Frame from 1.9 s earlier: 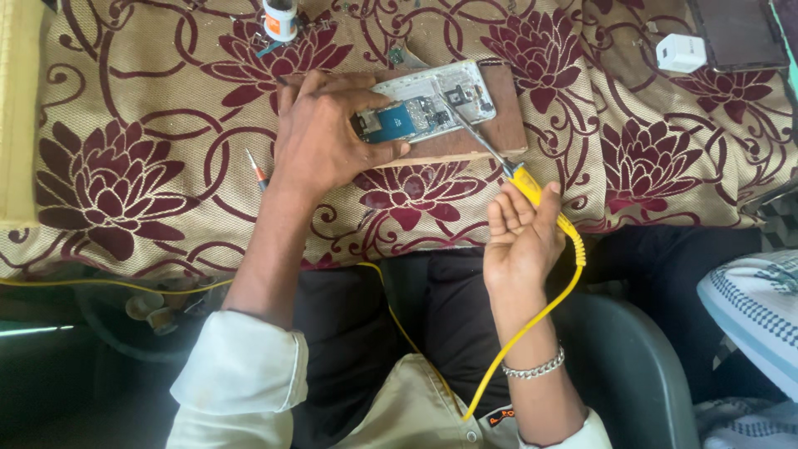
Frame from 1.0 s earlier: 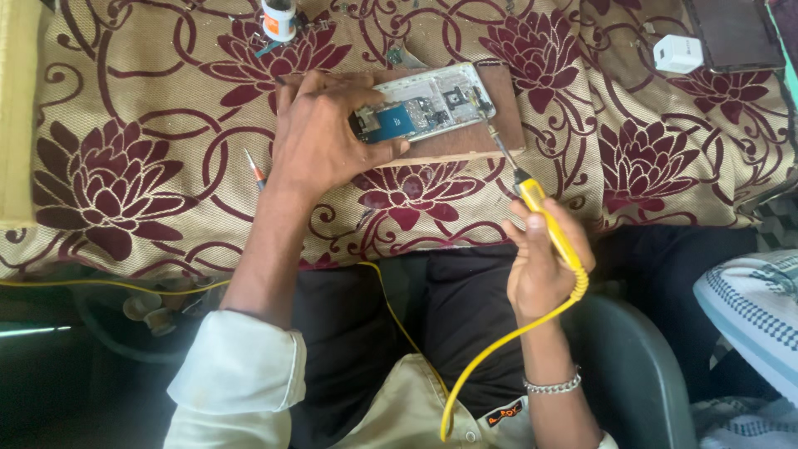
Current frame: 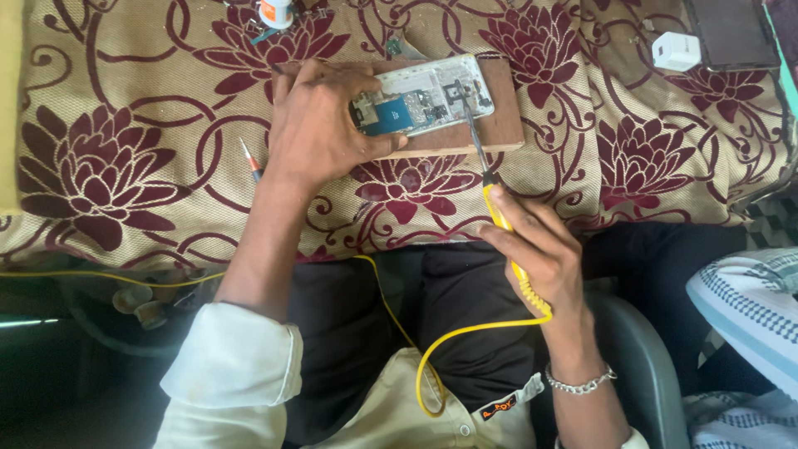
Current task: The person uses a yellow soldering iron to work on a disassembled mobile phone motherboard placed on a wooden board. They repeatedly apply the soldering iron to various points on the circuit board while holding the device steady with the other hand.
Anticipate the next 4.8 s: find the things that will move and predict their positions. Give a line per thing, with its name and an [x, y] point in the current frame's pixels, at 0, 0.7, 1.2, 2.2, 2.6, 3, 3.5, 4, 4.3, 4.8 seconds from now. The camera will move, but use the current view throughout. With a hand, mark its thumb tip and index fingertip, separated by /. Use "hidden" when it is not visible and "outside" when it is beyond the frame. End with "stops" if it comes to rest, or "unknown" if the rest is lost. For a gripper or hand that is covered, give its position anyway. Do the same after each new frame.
yellow soldering iron: [493, 193] [594, 195] [568, 61] [571, 66] [589, 99] [543, 176] [560, 168] [556, 180] [548, 181] [624, 126]
disassembled white phone with blue circuit board: [420, 100] [419, 107] [421, 110] [451, 73] stops
small white flux jar: [276, 10] [276, 10] [276, 10] [303, 0] [376, 73] [415, 101] [425, 105] [429, 102] [431, 106] [330, 49]
left hand: [391, 145]/[369, 83] [392, 158]/[389, 101] [396, 166]/[388, 104] [298, 25]/outside [365, 89]/[357, 42] [402, 120]/[406, 71] [406, 126]/[417, 72] [405, 120]/[417, 73] [400, 123]/[420, 78] [347, 83]/[320, 40]
right hand: [500, 230]/[488, 225] [628, 216]/[633, 192] [626, 43]/[593, 43] [619, 54]/[591, 52] [625, 116]/[646, 89] [535, 221]/[588, 181] [544, 210]/[611, 162] [538, 230]/[603, 183] [536, 221]/[591, 174] [684, 141]/[670, 125]

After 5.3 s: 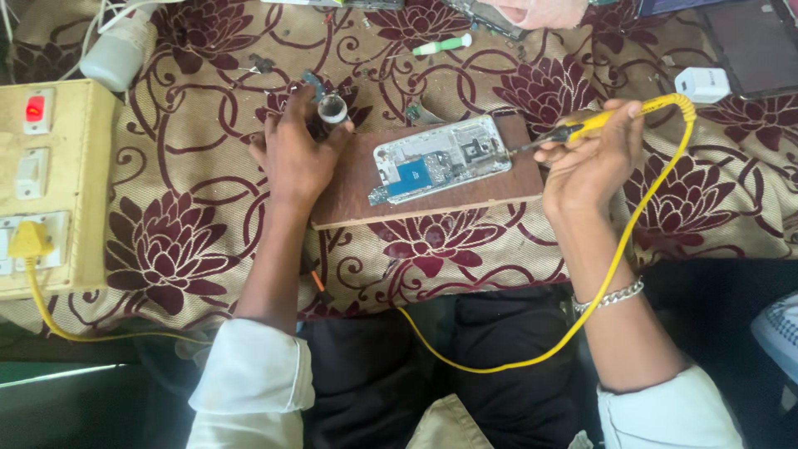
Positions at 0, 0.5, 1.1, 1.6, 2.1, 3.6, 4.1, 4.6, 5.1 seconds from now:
yellow soldering iron: [579, 128] [567, 129] [562, 130] stops
left hand: [348, 131]/[309, 93] [405, 196]/[376, 138] [409, 207]/[403, 170] [409, 204]/[404, 176] stops
right hand: [644, 107]/[611, 102] [623, 110]/[594, 105] [618, 110]/[590, 104] [616, 108]/[587, 107] [618, 107]/[590, 112] [610, 102]/[580, 111] [617, 105]/[588, 110] stops

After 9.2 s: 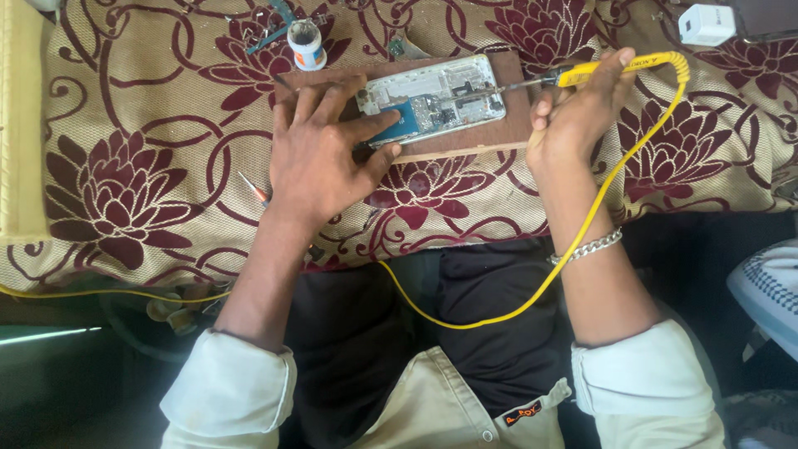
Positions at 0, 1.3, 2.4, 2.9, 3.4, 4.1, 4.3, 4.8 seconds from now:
right hand: [637, 54]/[611, 49] [625, 48]/[625, 45] stops

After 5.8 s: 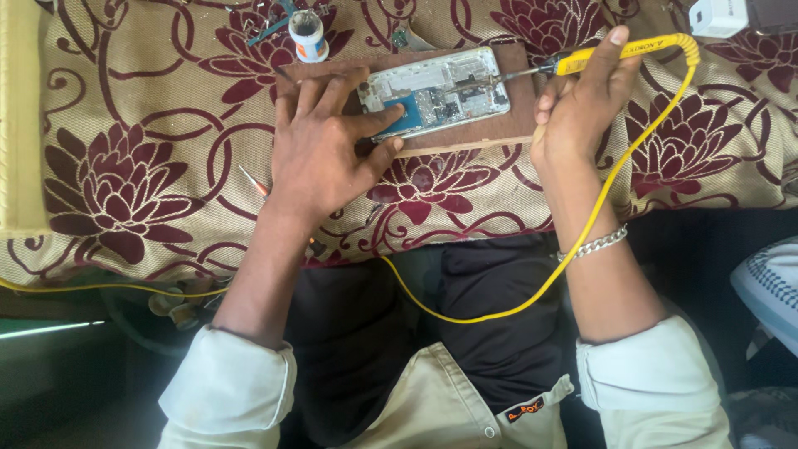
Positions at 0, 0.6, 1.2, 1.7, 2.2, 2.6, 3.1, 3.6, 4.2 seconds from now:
right hand: [628, 34]/[604, 50] [639, 38]/[610, 48] [633, 40]/[630, 35] [622, 38]/[615, 28] [616, 34]/[607, 27] [624, 34]/[615, 27] [636, 38]/[614, 36] [638, 43]/[640, 49] [629, 36]/[615, 36]

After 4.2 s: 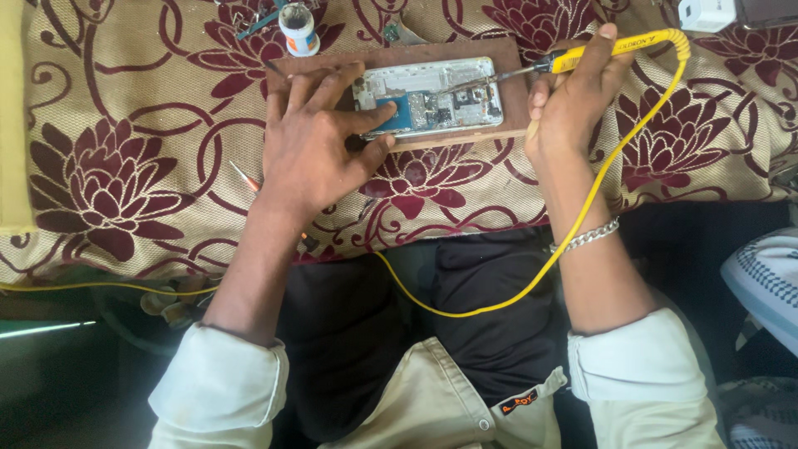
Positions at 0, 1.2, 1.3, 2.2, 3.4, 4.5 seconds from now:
yellow soldering iron: [565, 60] [562, 58] [561, 58] [567, 57] [566, 31] [563, 25]
right hand: [618, 31]/[604, 32] [612, 24]/[592, 34] [609, 26]/[591, 32] [620, 28]/[606, 25] outside outside

